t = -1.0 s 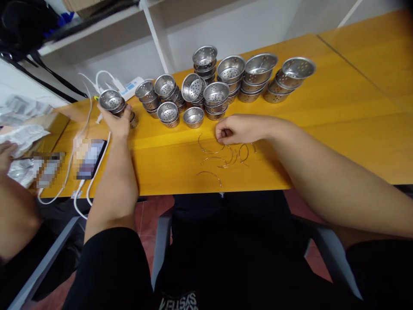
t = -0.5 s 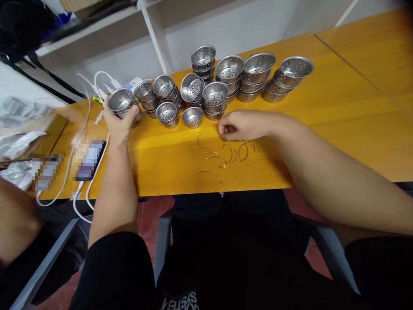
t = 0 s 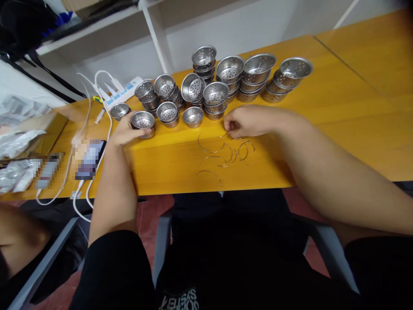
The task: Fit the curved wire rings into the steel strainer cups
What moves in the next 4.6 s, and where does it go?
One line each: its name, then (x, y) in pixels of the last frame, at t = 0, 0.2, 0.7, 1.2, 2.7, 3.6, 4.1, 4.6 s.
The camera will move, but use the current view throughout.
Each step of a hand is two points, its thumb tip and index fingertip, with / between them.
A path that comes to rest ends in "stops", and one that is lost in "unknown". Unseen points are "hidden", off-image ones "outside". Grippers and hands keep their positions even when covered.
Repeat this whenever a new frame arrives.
perforated steel strainer cup: (143, 122) (142, 122) (117, 104) hidden (199, 112) (205, 118) (204, 118) (202, 116)
thin curved wire ring: hidden hidden (230, 136) (226, 132) (216, 100) (208, 111) (208, 117) (207, 115)
left hand: (153, 132)/(144, 119) (151, 134)/(142, 119) (124, 110)/(117, 98) unknown
right hand: (232, 134)/(229, 133) (231, 134)/(228, 133) (236, 139)/(240, 139) (230, 135)/(234, 134) (211, 102)/(219, 103) (202, 114)/(210, 112) (204, 125)/(215, 118) (202, 125)/(209, 112)

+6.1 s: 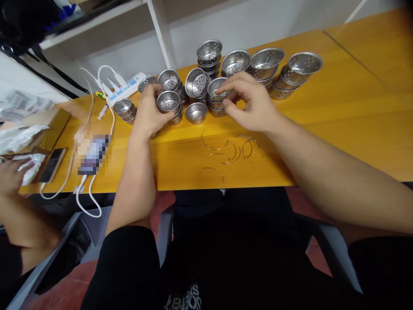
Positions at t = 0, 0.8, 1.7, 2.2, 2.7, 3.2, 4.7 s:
perforated steel strainer cup: hidden (152, 128) (211, 120) (196, 106) (195, 101) (206, 110) (207, 114)
thin curved wire ring: hidden hidden (219, 144) (215, 133) (218, 103) (219, 98) (211, 112)
left hand: (175, 111)/(163, 92) (159, 142)/(146, 130) (205, 143)/(210, 111) (206, 125)/(198, 88) (203, 118)/(194, 85) (214, 124)/(203, 91) (214, 125)/(209, 98)
right hand: (211, 109)/(213, 99) (215, 148)/(217, 141) (228, 146)/(224, 147) (224, 142)/(226, 139) (212, 106)/(218, 103) (210, 96)/(214, 98) (209, 119)/(218, 112)

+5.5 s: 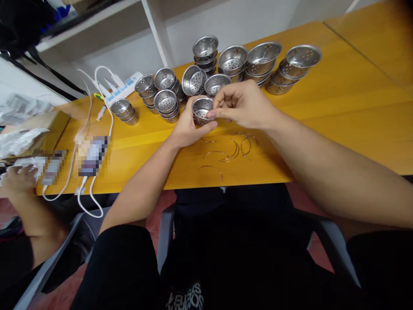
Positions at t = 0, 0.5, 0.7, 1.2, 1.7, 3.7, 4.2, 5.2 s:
perforated steel strainer cup: (204, 111) (201, 108) (200, 108) (199, 107) (201, 108) (217, 78) stops
thin curved wire ring: hidden hidden hidden hidden hidden (241, 144) (233, 134) (214, 123)
left hand: (212, 124)/(205, 97) (208, 120)/(197, 89) (210, 118)/(199, 88) (209, 118)/(196, 87) (210, 123)/(200, 88) unknown
right hand: (200, 121)/(215, 114) (208, 115)/(210, 109) (208, 121)/(206, 115) (206, 122)/(206, 112) (205, 126)/(204, 119) (238, 138)/(240, 134) (241, 131)/(244, 133) (224, 126)/(223, 119)

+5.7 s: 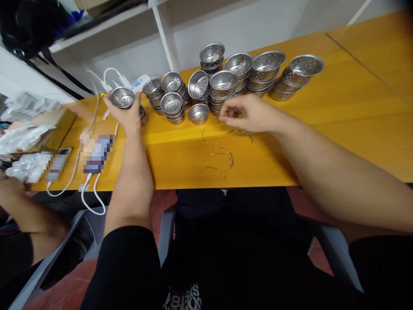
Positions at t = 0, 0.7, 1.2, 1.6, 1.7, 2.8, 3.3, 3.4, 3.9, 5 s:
perforated steel strainer cup: (123, 98) (196, 107) (208, 117) (206, 108) (204, 104) (211, 114) (209, 113) (209, 113) (209, 112) (204, 107)
thin curved wire ring: (216, 122) (223, 94) (219, 104) (224, 93) (227, 88) (217, 105) (214, 112) (214, 112) (213, 112) (208, 108)
left hand: (139, 88)/(114, 92) (217, 117)/(198, 93) (221, 135)/(213, 107) (214, 129)/(206, 92) (212, 125)/(203, 88) (224, 127)/(211, 101) (220, 130)/(213, 99) (219, 129)/(213, 99) (218, 128)/(213, 99) (215, 121)/(204, 87)
right hand: (218, 124)/(224, 121) (215, 101)/(223, 98) (212, 106)/(217, 108) (220, 98)/(224, 99) (223, 94)/(226, 94) (207, 104)/(215, 105) (211, 121)/(221, 113) (210, 120)/(220, 113) (209, 120)/(219, 113) (211, 123)/(207, 115)

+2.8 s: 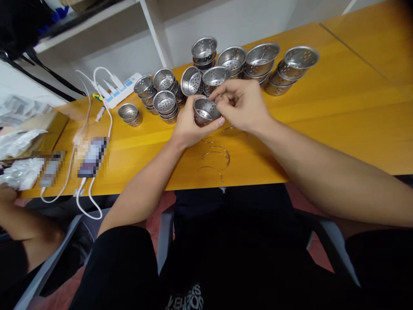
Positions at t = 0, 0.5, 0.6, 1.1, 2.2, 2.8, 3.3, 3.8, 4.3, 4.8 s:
perforated steel strainer cup: (206, 112) (203, 111) (203, 111) (203, 110) (198, 105) (219, 115) (238, 105) (242, 101) stops
thin curved wire ring: (210, 103) (207, 111) (207, 111) (207, 110) (202, 106) hidden hidden hidden hidden hidden
left hand: (219, 125)/(205, 99) (215, 128)/(207, 96) (215, 127)/(207, 96) (213, 127)/(207, 97) (209, 119)/(197, 85) (209, 126)/(205, 97) (155, 85)/(149, 87) unknown
right hand: (200, 102)/(209, 103) (204, 120)/(214, 111) (203, 119)/(214, 111) (202, 119)/(213, 111) (205, 121)/(201, 114) (221, 122)/(228, 119) (240, 114)/(246, 115) (232, 134)/(233, 133) (238, 130)/(231, 129) (232, 135)/(233, 133)

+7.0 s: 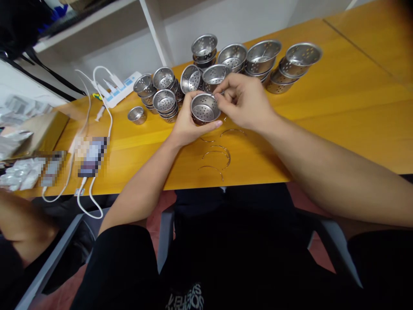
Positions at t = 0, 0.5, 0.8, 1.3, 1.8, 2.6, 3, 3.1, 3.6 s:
thin curved wire ring: (214, 98) (214, 98) (215, 95) (213, 99) (212, 100) (209, 107) (208, 109) (207, 110) (209, 104)
right hand: (201, 102)/(216, 102) (201, 100)/(216, 100) (203, 100)/(219, 101) (200, 100)/(216, 102) (200, 103)/(214, 99) (204, 116)/(218, 106) (198, 120)/(215, 109) (197, 120)/(214, 110) (204, 105)/(210, 103)

